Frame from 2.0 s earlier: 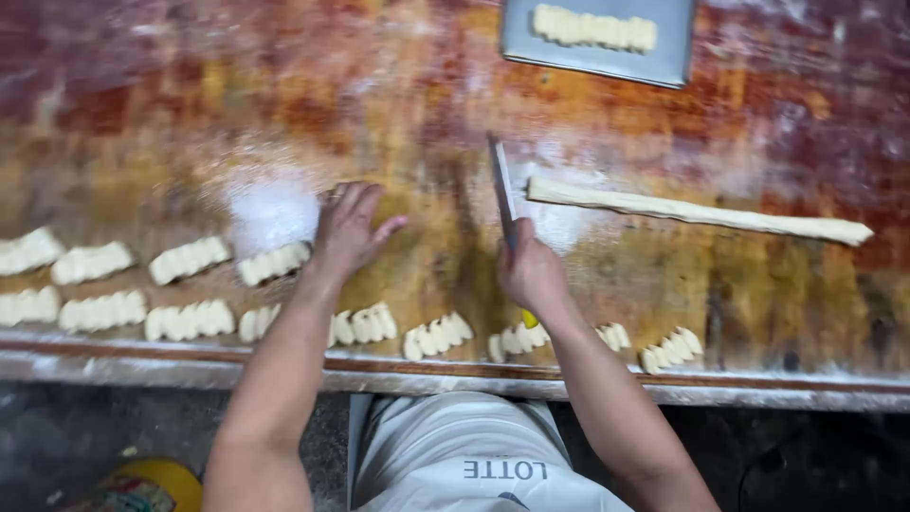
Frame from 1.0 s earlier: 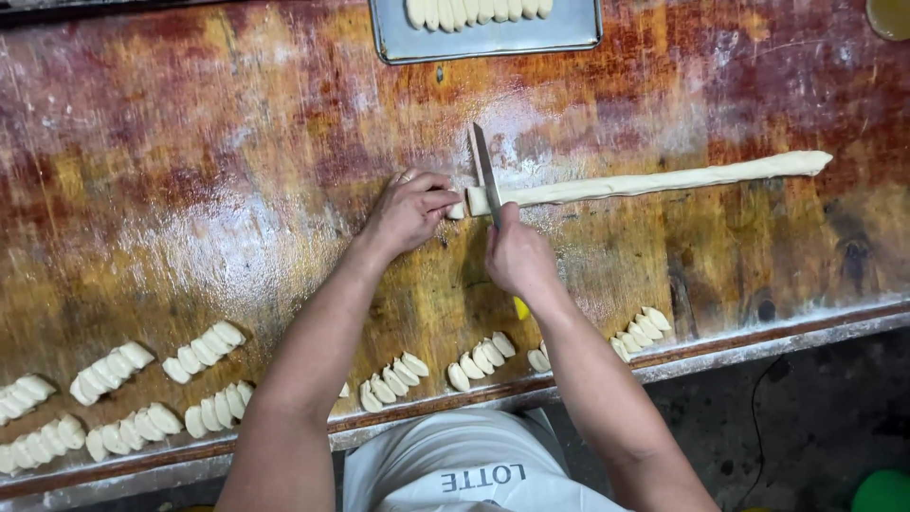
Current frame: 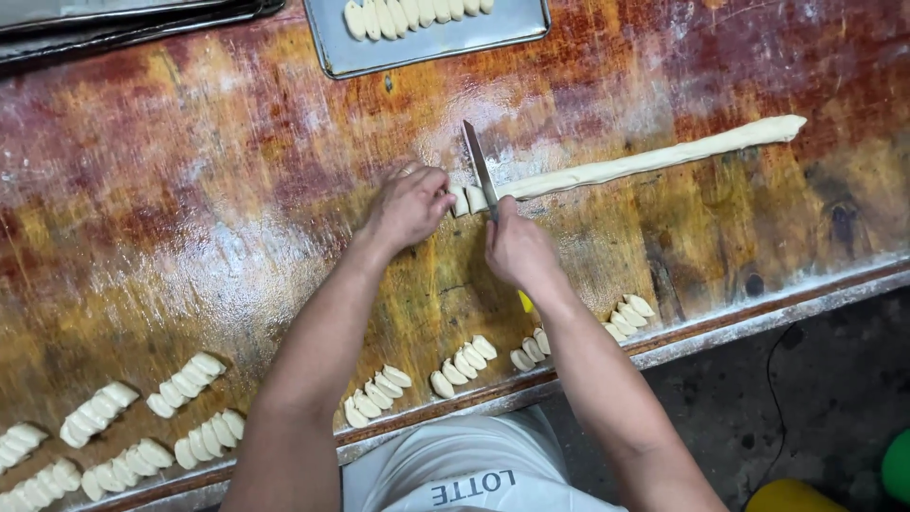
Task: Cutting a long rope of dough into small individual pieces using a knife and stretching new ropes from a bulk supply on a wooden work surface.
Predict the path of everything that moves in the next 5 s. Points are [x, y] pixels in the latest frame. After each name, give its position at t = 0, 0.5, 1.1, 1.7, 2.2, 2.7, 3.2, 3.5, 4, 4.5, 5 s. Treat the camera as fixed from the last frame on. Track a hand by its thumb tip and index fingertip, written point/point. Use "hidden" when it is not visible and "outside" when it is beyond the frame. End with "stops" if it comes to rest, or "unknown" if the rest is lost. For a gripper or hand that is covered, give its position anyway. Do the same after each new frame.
knife with blue and yellow handle: [493, 212] [514, 207] [532, 205] [515, 236] [413, 286] [371, 329] [546, 204] [536, 206] [550, 203] [569, 198] [583, 192]
row of dough slices: [456, 202] [460, 203] [483, 198] [451, 203] [354, 283] [285, 356] stops
row of dough slices: hidden hidden hidden hidden hidden hidden hidden hidden hidden [536, 192] [556, 185]
left hand: [452, 199]/[445, 196] [447, 206]/[441, 202] [469, 200]/[470, 189] [467, 238]/[440, 181] [389, 282]/[358, 257] [320, 336]/[282, 312] [479, 206]/[467, 195] [473, 191]/[465, 188] [490, 202]/[494, 197] [517, 199]/[520, 194] [538, 192]/[543, 187]
right hand: [488, 232]/[498, 231] [503, 227]/[517, 226] [528, 230]/[536, 224] [509, 258]/[519, 255] [421, 308]/[433, 292] [372, 361]/[390, 338] [539, 227]/[544, 219] [528, 227]/[537, 223] [545, 223]/[551, 221] [566, 216]/[569, 217] [582, 209]/[581, 212]

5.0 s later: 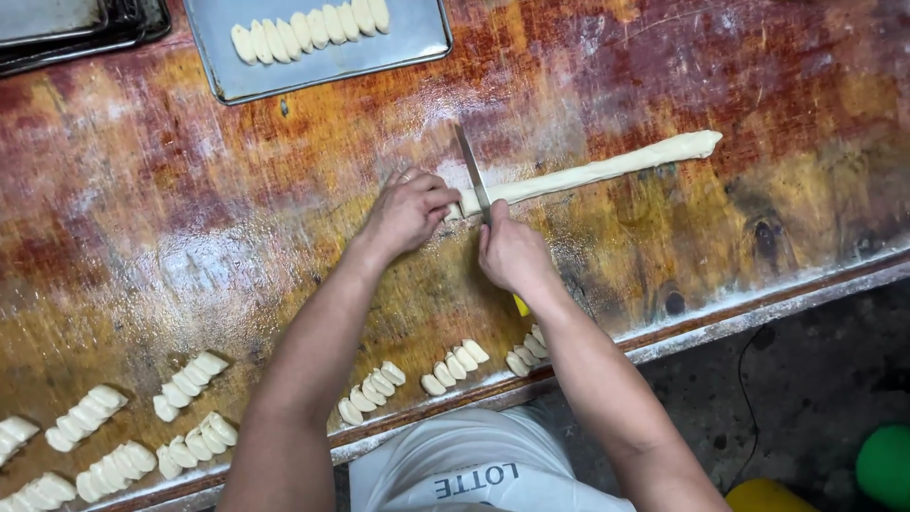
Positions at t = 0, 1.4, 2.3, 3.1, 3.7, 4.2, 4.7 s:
knife with blue and yellow handle: [486, 215] [502, 237] [384, 316] [529, 206] [545, 190] [566, 190] [587, 183]
row of dough slices: [451, 210] [456, 207] [300, 351] [296, 359] stops
row of dough slices: hidden hidden hidden hidden [498, 201] [520, 200] [546, 191]
left hand: [449, 213]/[455, 207] [471, 233]/[451, 186] [319, 333]/[285, 310] [494, 192]/[490, 190] [499, 195]/[493, 190] [528, 200]/[518, 199] [546, 191]/[551, 191]
right hand: [483, 233]/[488, 234] [496, 258]/[504, 251] [386, 337]/[400, 319] [522, 220]/[533, 221] [539, 209]/[545, 210] [561, 207]/[567, 210] [583, 202]/[587, 203]

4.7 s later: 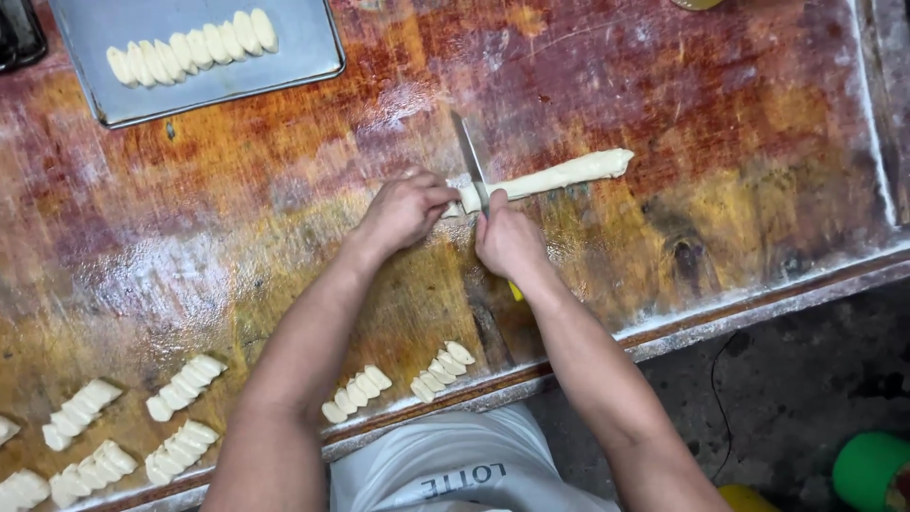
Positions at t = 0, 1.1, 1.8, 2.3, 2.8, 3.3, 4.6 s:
knife with blue and yellow handle: [483, 202] [523, 209] [504, 236] [493, 239] [496, 239] [492, 241] [471, 259]
row of dough slices: [449, 209] [476, 197] [454, 202] [444, 205] [426, 208] [435, 207] [266, 359]
left hand: [448, 209]/[455, 208] [456, 197]/[485, 201] [458, 219]/[446, 194] [464, 227]/[445, 194] [464, 221]/[453, 190] [449, 226]/[429, 189] [322, 264]/[310, 250]
right hand: [477, 222]/[487, 222] [519, 230]/[527, 224] [499, 260]/[510, 252] [488, 262]/[496, 253] [492, 261]/[501, 253] [488, 266]/[499, 257] [469, 279]/[484, 262]

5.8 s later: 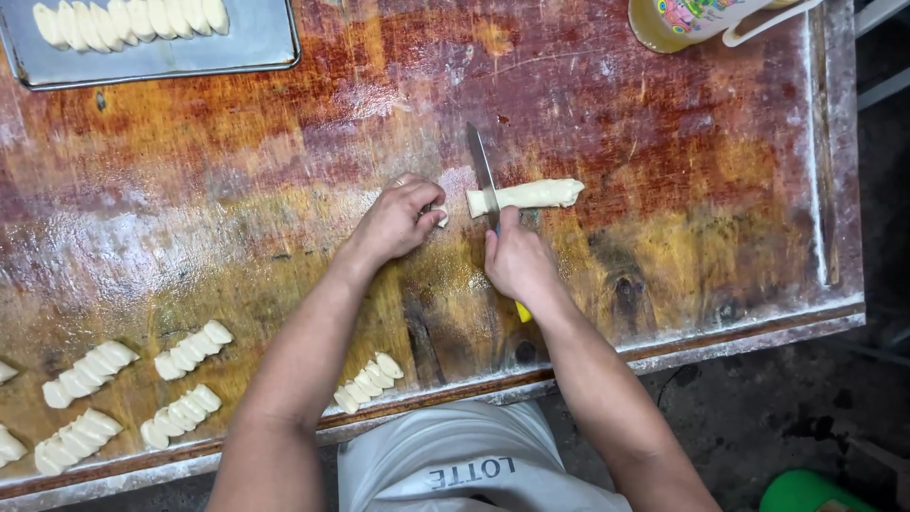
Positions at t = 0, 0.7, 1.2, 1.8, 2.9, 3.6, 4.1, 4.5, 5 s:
knife with blue and yellow handle: [495, 219] [508, 213] [527, 210] [546, 213] [536, 232] [415, 288] [391, 310] [561, 222] [551, 212]
row of dough slices: [439, 216] [466, 209] [489, 200] [500, 197] [481, 203] [365, 274] [288, 337] stops
left hand: [439, 216]/[439, 211] [470, 215]/[470, 210] [488, 209]/[486, 194] [495, 203]/[486, 196] [475, 222]/[446, 168] [397, 285]/[364, 250] [296, 307]/[277, 287] [474, 214]/[464, 198] [503, 194]/[496, 192]
right hand: [492, 237]/[497, 233] [504, 233]/[508, 231] [523, 228]/[526, 228] [538, 230]/[543, 227] [532, 257]/[539, 251] [416, 310]/[428, 295] [389, 338]/[401, 319] [553, 241]/[566, 231] [547, 228]/[549, 225]

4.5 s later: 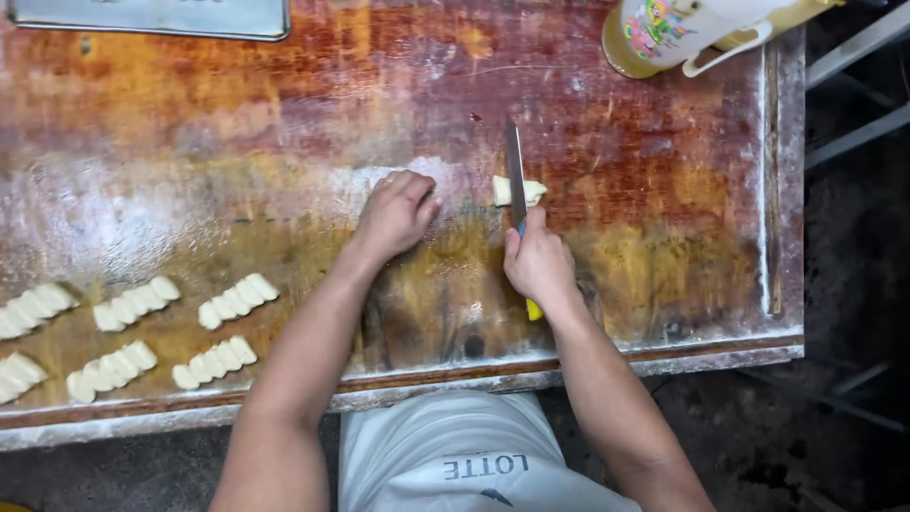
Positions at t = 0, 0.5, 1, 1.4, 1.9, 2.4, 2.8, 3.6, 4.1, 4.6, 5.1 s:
knife with blue and yellow handle: [520, 218] [515, 204] [535, 202] [529, 193] [550, 200] [545, 190] [547, 209] [355, 308] [484, 255] [567, 127] [465, 76]
short row of dough slices: hidden hidden [482, 200] [487, 200] [497, 200] [504, 197] [500, 188] [316, 285] [319, 294] stops
small end piece of dough rope: [539, 191] [539, 191] [539, 191] [539, 191] [539, 191] [539, 191] [539, 191] [539, 191] [539, 191] [502, 187] [438, 226]
left hand: [440, 202]/[433, 187] [469, 187]/[464, 185] [483, 201]/[471, 197] [490, 190]/[482, 188] [495, 199]/[483, 193] [506, 187]/[502, 183] [488, 190]/[482, 158] [343, 305]/[311, 270] [419, 215]/[410, 193] [501, 193]/[498, 188] [454, 222]/[451, 217]
right hand: [510, 235]/[526, 228] [506, 222]/[510, 221] [522, 223]/[527, 219] [521, 213]/[524, 211] [537, 223]/[540, 218] [526, 209]/[535, 212] [534, 231]/[536, 228] [360, 336]/[373, 318] [479, 267]/[487, 248] [569, 166]/[562, 127] [493, 129]/[477, 89]

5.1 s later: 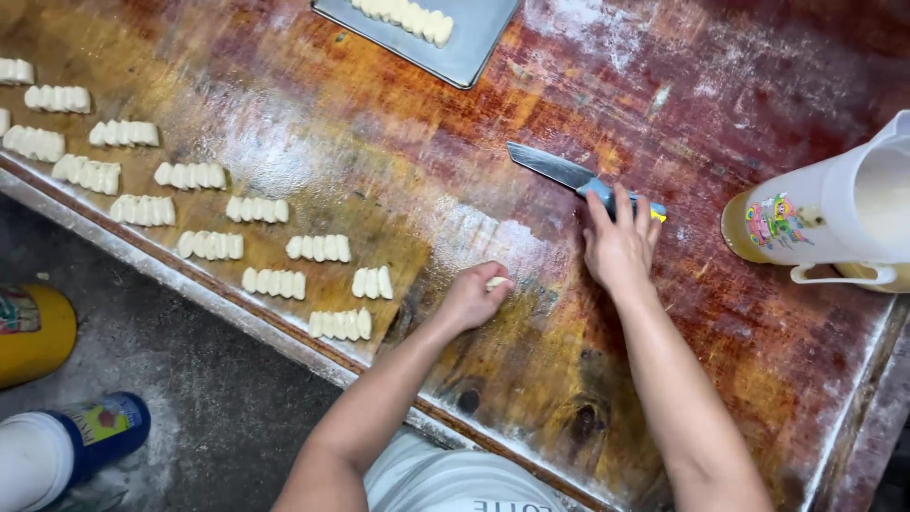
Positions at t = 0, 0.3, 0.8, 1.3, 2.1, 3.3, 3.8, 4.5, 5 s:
small end piece of dough rope: [496, 283] hidden hidden hidden hidden hidden outside hidden hidden
left hand: [511, 289]/[511, 284] [610, 243]/[611, 240] [602, 326]/[605, 319] [621, 424]/[627, 417] [497, 432]/[506, 372] [12, 410]/[22, 395] outside outside [80, 395]/[119, 373]
right hand: [587, 235]/[591, 197] [596, 310]/[609, 281] [558, 409]/[573, 375] outside [477, 458]/[470, 431] outside outside outside [31, 414]/[67, 394]

